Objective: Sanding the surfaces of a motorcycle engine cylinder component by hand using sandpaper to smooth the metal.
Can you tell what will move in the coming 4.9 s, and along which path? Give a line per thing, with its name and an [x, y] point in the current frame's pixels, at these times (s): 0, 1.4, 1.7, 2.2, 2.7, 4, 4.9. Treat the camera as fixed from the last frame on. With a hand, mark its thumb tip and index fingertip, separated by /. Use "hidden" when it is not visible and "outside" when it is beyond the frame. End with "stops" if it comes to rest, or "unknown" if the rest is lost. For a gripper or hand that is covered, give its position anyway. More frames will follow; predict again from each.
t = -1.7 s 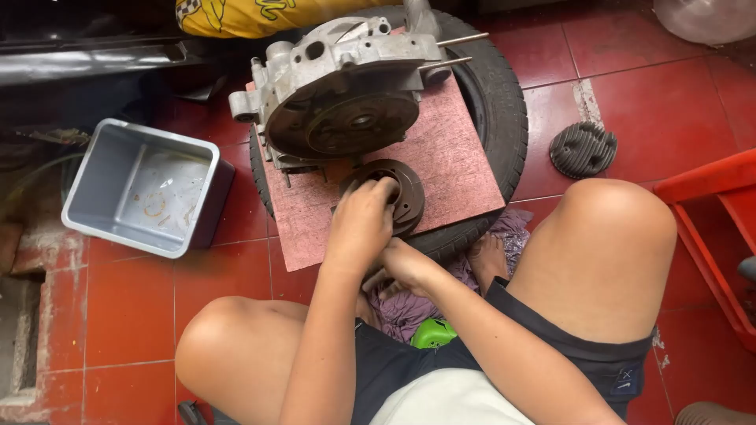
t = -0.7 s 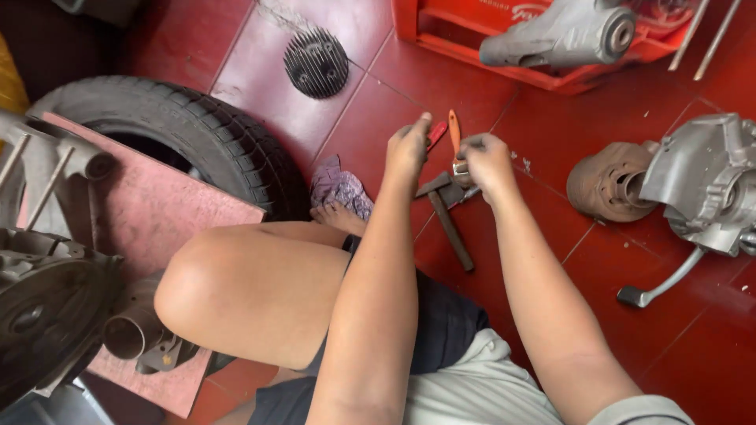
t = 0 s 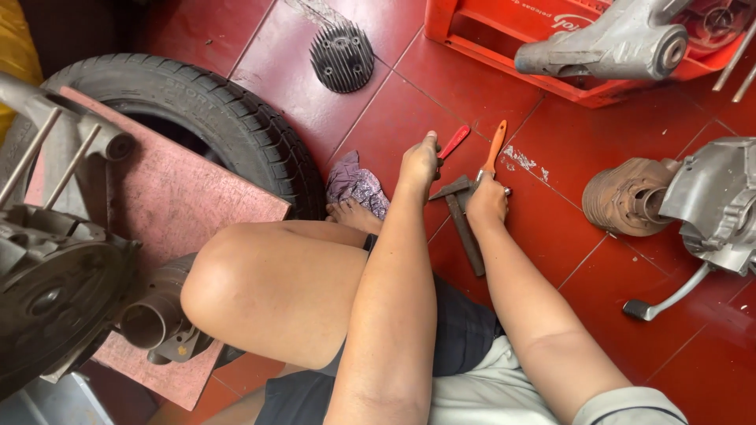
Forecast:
dark metal engine cylinder: [168, 316] [341, 240] [311, 245] [328, 255] [330, 267] [322, 262] [329, 268]
folded dark sandpaper: hidden [350, 241] [342, 219] [342, 239] [343, 251] [343, 265] [337, 266]
left hand: [433, 133]/[438, 150] [314, 249]/[318, 230] [314, 262]/[282, 239] [340, 268]/[304, 254] [330, 290]/[297, 256] [293, 262]/[296, 272] [324, 277]/[286, 286]
right hand: [477, 198]/[484, 183] [344, 241]/[341, 199] [338, 229]/[333, 204] [356, 275]/[325, 238] [356, 273]/[315, 246] [351, 271]/[336, 269] [352, 275]/[326, 270]

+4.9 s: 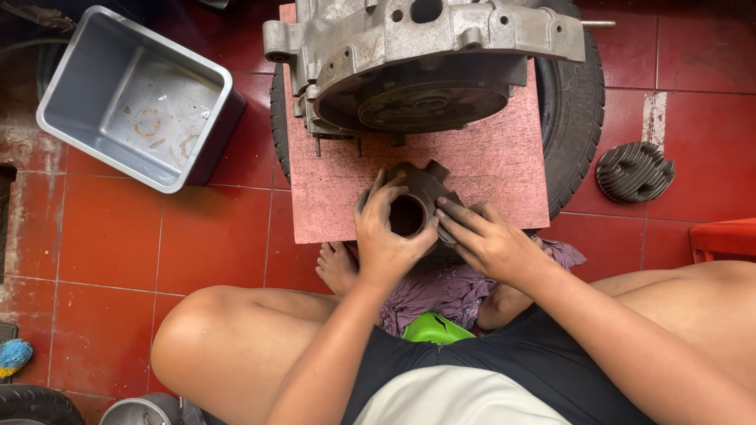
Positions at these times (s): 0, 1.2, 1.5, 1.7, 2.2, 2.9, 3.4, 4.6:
dark metal engine cylinder: [412, 213] [414, 207] [412, 202] [414, 203] [415, 201] [412, 196] [416, 201] [417, 200]
folded dark sandpaper: [450, 220] [452, 213] [447, 208] [443, 185] [447, 196] [447, 191] [448, 202] [451, 187]
left hand: [437, 216]/[406, 190] [416, 192]/[422, 182] [416, 186]/[421, 178] [418, 182]/[416, 178] [400, 174]/[406, 177] stops
right hand: [453, 238]/[437, 213] [444, 228]/[435, 206] [441, 228]/[431, 202] [436, 209]/[429, 183] [441, 222]/[431, 198] [443, 222]/[430, 197] [443, 220]/[430, 194] [442, 208]/[432, 183]

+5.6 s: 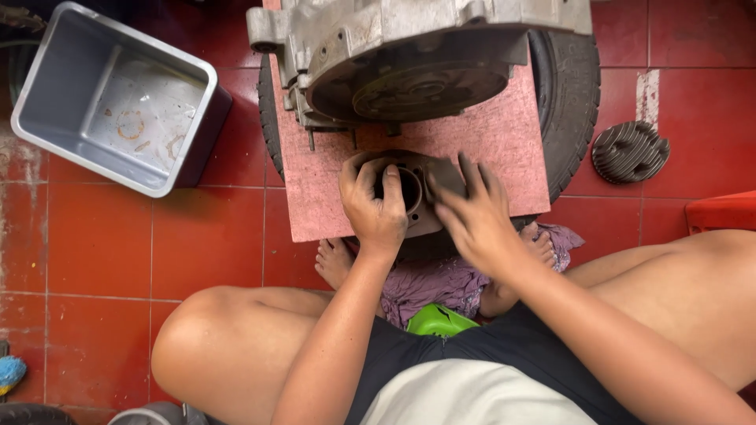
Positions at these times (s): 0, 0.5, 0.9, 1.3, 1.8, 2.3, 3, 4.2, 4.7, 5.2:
folded dark sandpaper: [444, 179] [447, 193] [448, 195] [447, 196] [447, 192] [441, 165] [450, 188] [452, 193] [446, 173] [436, 159]
right hand: [439, 210]/[427, 184] [438, 215]/[426, 189] [439, 218]/[426, 191] [440, 215]/[426, 192] [441, 214]/[427, 189] [434, 192]/[421, 168] [442, 211]/[430, 184] [446, 214]/[434, 188] [438, 197]/[427, 172] [432, 186]/[422, 163]

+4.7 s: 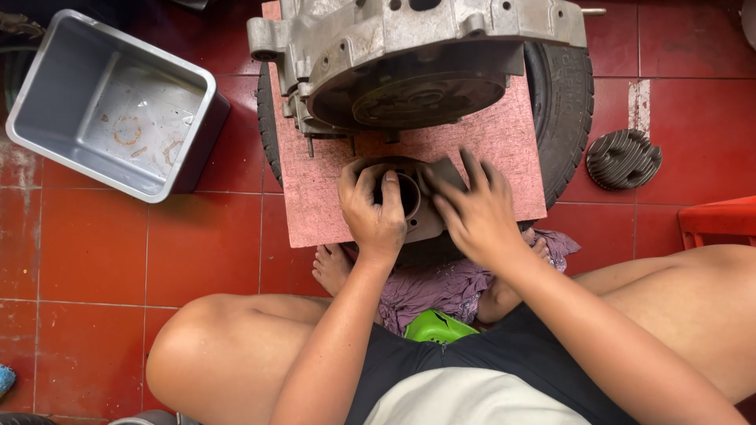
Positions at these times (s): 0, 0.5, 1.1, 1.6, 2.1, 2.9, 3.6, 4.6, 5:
folded dark sandpaper: [443, 177] [433, 163] [447, 204] [445, 209] [445, 194] [445, 194] [445, 205] [439, 171] [441, 171]
left hand: [392, 170]/[394, 172] [392, 169]/[394, 170] [389, 167]/[392, 169] [417, 206]/[387, 157] [434, 198]/[384, 171] [432, 207]/[390, 170] [431, 201]/[390, 167] stops
right hand: [435, 201]/[424, 177] [429, 190]/[419, 168] [439, 227]/[427, 199] [436, 230]/[424, 202] [432, 217]/[424, 191] [433, 215]/[422, 188] [438, 221]/[426, 194] [431, 197]/[421, 171] [433, 194]/[421, 170]

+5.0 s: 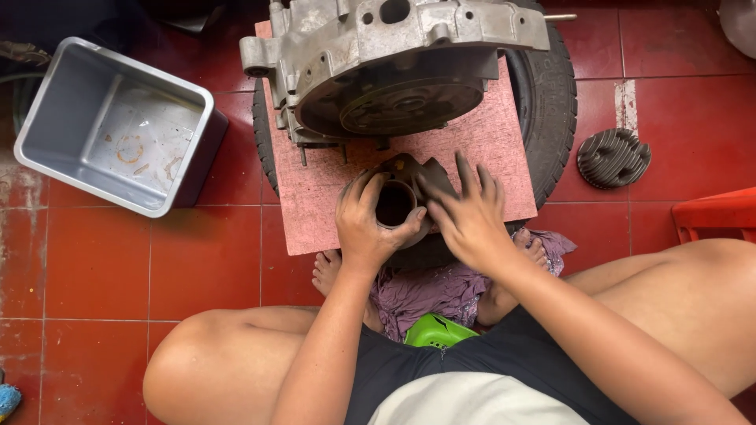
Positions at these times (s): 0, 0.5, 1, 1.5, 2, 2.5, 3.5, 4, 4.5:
folded dark sandpaper: [435, 181] [426, 167] [424, 165] [435, 182] [441, 224] [438, 219] [436, 180] stops
left hand: [426, 210]/[384, 177] [429, 211]/[388, 180] [429, 212]/[388, 181] [427, 212]/[386, 181] [420, 232]/[382, 173] [423, 222]/[385, 174] [429, 226]/[392, 159] [427, 218]/[385, 154] [425, 220]/[384, 155]
right hand: [427, 204]/[416, 180] [423, 192]/[411, 170] [423, 191]/[409, 171] [431, 214]/[418, 184] [422, 252]/[426, 206] [403, 308]/[427, 201] [407, 271]/[425, 171] [410, 270]/[424, 172] [408, 243]/[420, 165]

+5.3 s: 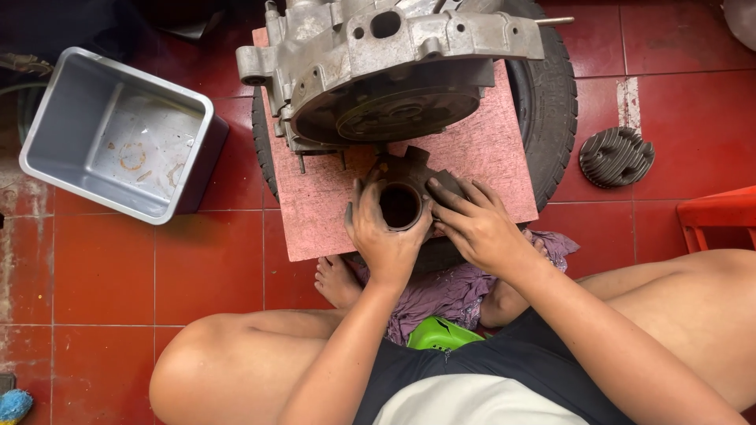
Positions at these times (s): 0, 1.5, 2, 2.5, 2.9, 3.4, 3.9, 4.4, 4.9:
dark metal engine cylinder: [402, 201] [404, 200] [399, 199] [397, 198] [403, 205] [417, 213] [418, 216] [411, 213] [409, 211]
folded dark sandpaper: [445, 190] [440, 193] [429, 175] [435, 182] [453, 197] [461, 198] [444, 182] [442, 196] [447, 199]
left hand: [437, 200]/[385, 182] [396, 178]/[396, 174] [404, 178]/[384, 171] [428, 180]/[386, 171] [429, 190]/[403, 173] [442, 218]/[417, 182] [419, 191]/[405, 168] [393, 179]/[401, 181] [392, 179]/[398, 191]
right hand: [435, 222]/[425, 207] [427, 214]/[418, 198] [423, 196]/[415, 178] [426, 206]/[420, 194] [435, 215]/[434, 201] [442, 204]/[450, 171] [433, 175]/[446, 187] [436, 192]/[450, 203] [437, 190]/[450, 200]

